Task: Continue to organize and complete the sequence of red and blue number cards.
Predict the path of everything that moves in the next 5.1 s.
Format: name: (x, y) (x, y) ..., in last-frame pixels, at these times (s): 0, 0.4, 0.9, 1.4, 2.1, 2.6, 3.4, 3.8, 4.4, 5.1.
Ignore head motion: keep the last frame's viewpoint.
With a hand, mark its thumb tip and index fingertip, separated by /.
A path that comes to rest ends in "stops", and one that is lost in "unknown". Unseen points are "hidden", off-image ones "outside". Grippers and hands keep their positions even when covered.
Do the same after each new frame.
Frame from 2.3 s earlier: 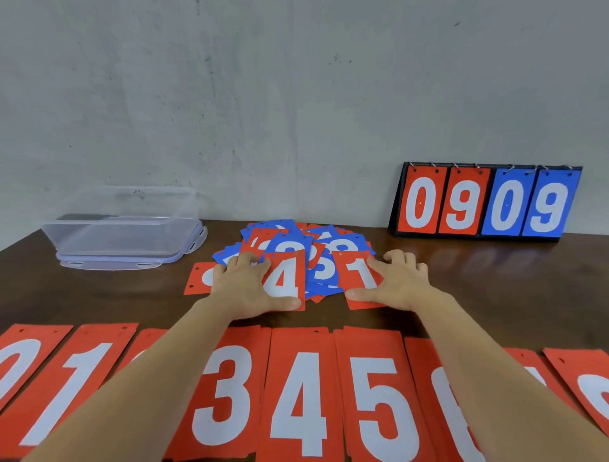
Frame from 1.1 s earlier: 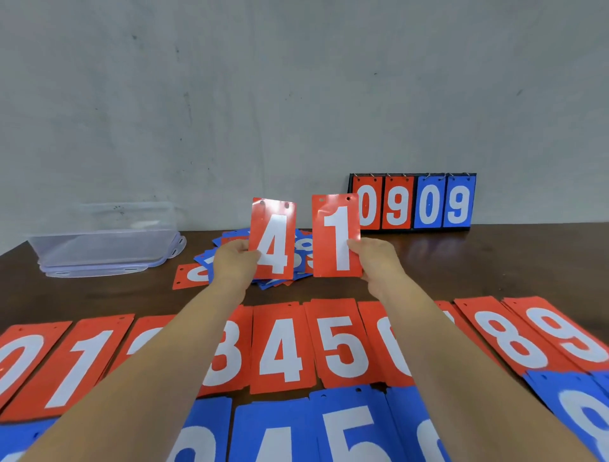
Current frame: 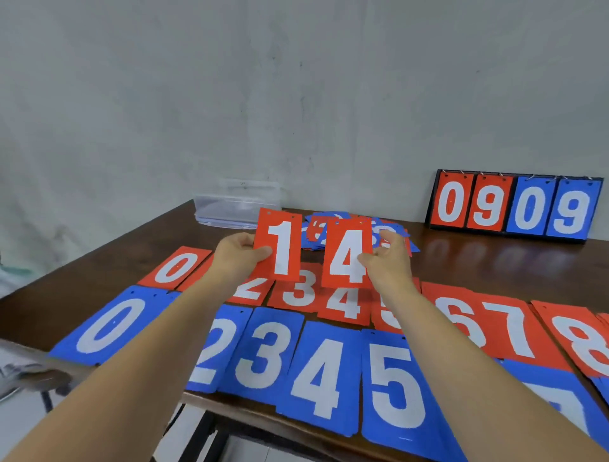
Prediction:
red number 4 card: (347, 253) (342, 257) (355, 281) (345, 294) stops
red number 1 card: (279, 245) (216, 247) (217, 273) (224, 271) (215, 272) stops
blue number 2 card: hidden hidden hidden hidden hidden hidden (339, 247) (338, 239) (306, 222) (225, 291)
blue number 3 card: hidden hidden (328, 231) (328, 231) (328, 231) (337, 229) (378, 243) (381, 235) (378, 210) (312, 307)
left hand: (270, 247)/(268, 243) (207, 248)/(206, 246) (205, 270)/(197, 273) (225, 269)/(225, 252) (301, 256)/(299, 237) (314, 239)/(310, 231) (337, 244)/(317, 240) (321, 229)/(318, 225) (293, 218)/(289, 214) (192, 287)/(190, 270)
right hand: (360, 257)/(375, 232) (354, 253)/(366, 241) (366, 273)/(379, 266) (357, 291)/(373, 274) (362, 262)/(376, 249) (340, 231)/(357, 223) (380, 252)/(396, 243) (389, 241)/(395, 243) (388, 221)/(390, 223) (310, 315)/(329, 299)

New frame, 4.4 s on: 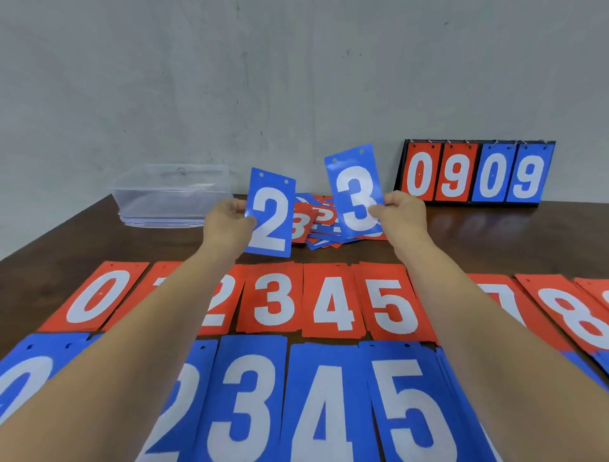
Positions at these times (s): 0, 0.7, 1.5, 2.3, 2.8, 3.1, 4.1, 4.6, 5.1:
blue number 2 card: (269, 213) (206, 301) (222, 350) (222, 395) stops
blue number 3 card: (356, 193) (301, 326) (263, 380) (258, 384) stops
red number 2 card: hidden hidden hidden hidden hidden hidden (303, 213) (312, 214) (307, 194)
red number 3 card: (300, 225) (300, 225) (300, 225) (300, 225) (300, 225) (300, 225) (343, 233) (344, 237) (354, 223)
left hand: (254, 212)/(249, 207) (122, 337)/(117, 309) (131, 402)/(121, 356) (255, 261)/(247, 236) (275, 235)/(272, 215) (276, 240)/(279, 227) (296, 224)/(287, 214) (318, 237)/(295, 222) (292, 214)/(289, 201)
right hand: (369, 205)/(373, 207) (303, 351)/(323, 322) (249, 413)/(271, 368) (330, 272)/(344, 252) (289, 238)/(293, 217) (321, 242)/(321, 227) (348, 231)/(356, 214) (333, 237)/(353, 218) (360, 225)/(368, 216)

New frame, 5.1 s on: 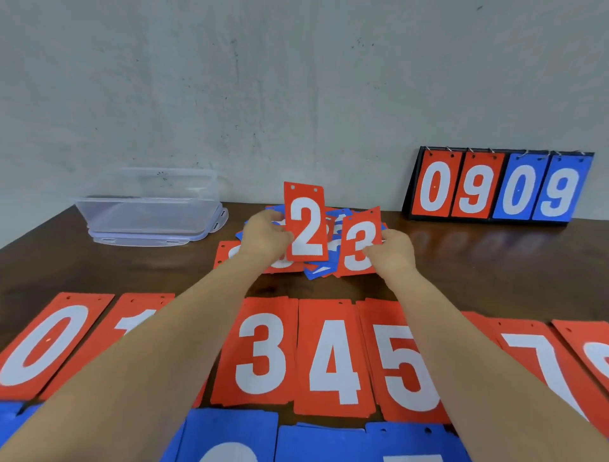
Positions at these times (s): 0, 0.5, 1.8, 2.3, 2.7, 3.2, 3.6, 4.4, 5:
red number 2 card: (305, 223) (228, 229) (183, 353) (185, 346) stops
red number 3 card: (360, 244) (332, 233) (255, 354) stops
red number 0 card: hidden (280, 249) (280, 249) (281, 249) (281, 249) (293, 259) (297, 247) (219, 233) (46, 313)
blue number 3 card: hidden hidden (330, 253) (330, 253) (359, 252) (371, 253) (378, 249) (340, 233) (229, 291)
left hand: (287, 237)/(284, 219) (208, 222)/(210, 229) (192, 321)/(192, 290) (279, 269)/(273, 245) (284, 267)/(283, 255) (314, 267)/(272, 255) (304, 262)/(278, 241) (209, 234)/(205, 227) (30, 313)/(24, 311)
right hand: (367, 249)/(375, 237) (345, 236)/(345, 228) (299, 316)/(312, 307) (341, 259)/(347, 245) (370, 269)/(374, 257) (365, 262)/(394, 240) (380, 256)/(397, 239) (353, 234)/(358, 235) (235, 294)/(254, 282)

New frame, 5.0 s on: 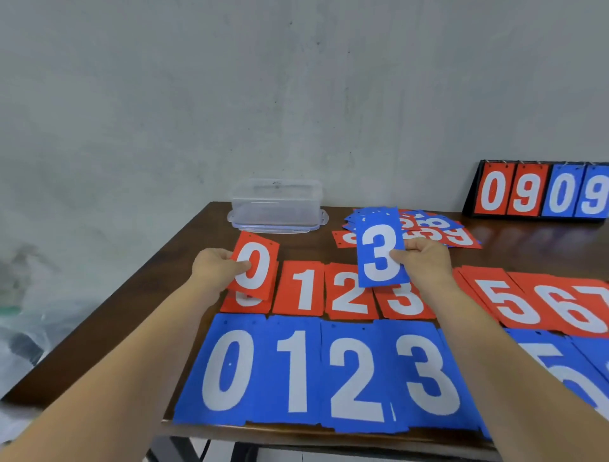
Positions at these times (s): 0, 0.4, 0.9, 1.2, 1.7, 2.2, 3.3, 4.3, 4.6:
red number 0 card: (253, 266) (252, 285) stops
blue number 3 card: (381, 250) (381, 269) (409, 301) (434, 346) (424, 385) (434, 380) stops
blue number 8 card: (375, 222) (375, 222) (375, 222) (375, 222) (375, 222) (375, 222) (378, 223) (391, 241) (411, 245)
red number 9 card: hidden hidden hidden hidden hidden hidden hidden (389, 219) (403, 221)
left hand: (252, 262)/(245, 262) (250, 282)/(233, 282) (246, 281)/(230, 272) (271, 283)/(257, 277) (333, 319)/(313, 294) (392, 312)/(369, 286) (377, 248)/(372, 239) (369, 240)/(363, 232) (376, 240)/(368, 240)
right hand: (390, 249)/(398, 244) (390, 267)/(398, 259) (420, 299)/(424, 297) (444, 341)/(452, 333) (446, 374)/(455, 363) (466, 330)/(478, 302) (388, 235)/(391, 225) (393, 233)/(406, 212) (412, 236)/(425, 216)

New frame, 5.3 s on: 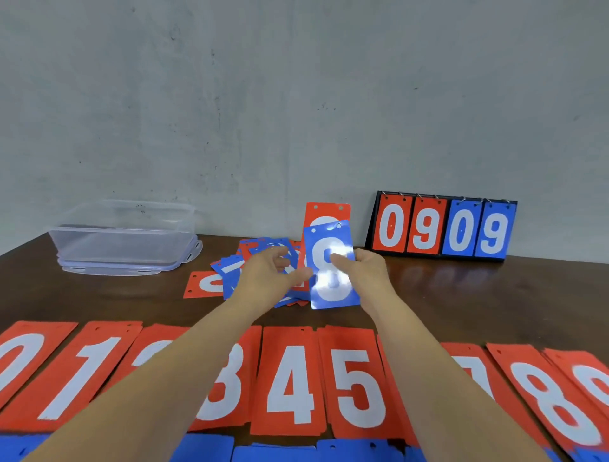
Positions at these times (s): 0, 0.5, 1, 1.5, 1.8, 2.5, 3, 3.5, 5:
blue number 8 card: (331, 265) (327, 284) (343, 335) outside outside outside outside outside hidden
red number 9 card: (326, 219) (362, 273) (473, 346) outside outside outside outside outside hidden
left hand: (311, 271)/(287, 251) (312, 275)/(295, 296) (326, 323)/(330, 336) (425, 435)/(416, 457) outside outside outside (599, 454)/(533, 376) (280, 291)/(268, 274)
right hand: (328, 255)/(334, 259) (376, 272)/(371, 286) (504, 350)/(485, 351) outside outside outside outside (588, 406)/(583, 354) (296, 290)/(304, 270)

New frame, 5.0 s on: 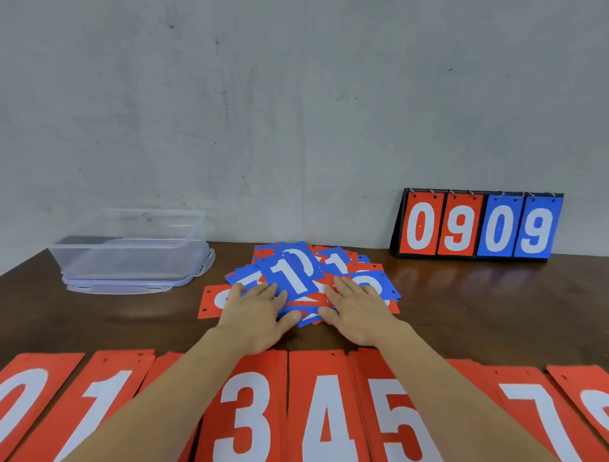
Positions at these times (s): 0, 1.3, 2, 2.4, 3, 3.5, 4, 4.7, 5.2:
blue number 1 card: (288, 275) (259, 297) (254, 281) (243, 279) (169, 336) outside outside outside outside
red number 7 card: hidden (367, 306) (363, 322) (347, 306) (327, 317) (248, 449) outside outside (551, 416)
left hand: (304, 310)/(287, 287) (262, 307)/(227, 291) (246, 304)/(225, 284) (229, 296)/(225, 295) (140, 352)/(134, 337) outside outside outside outside/(305, 444)
right hand: (320, 306)/(326, 281) (367, 310)/(389, 297) (377, 315)/(377, 318) (364, 323)/(360, 314) (351, 325)/(349, 333) outside outside outside (587, 432)/(580, 419)

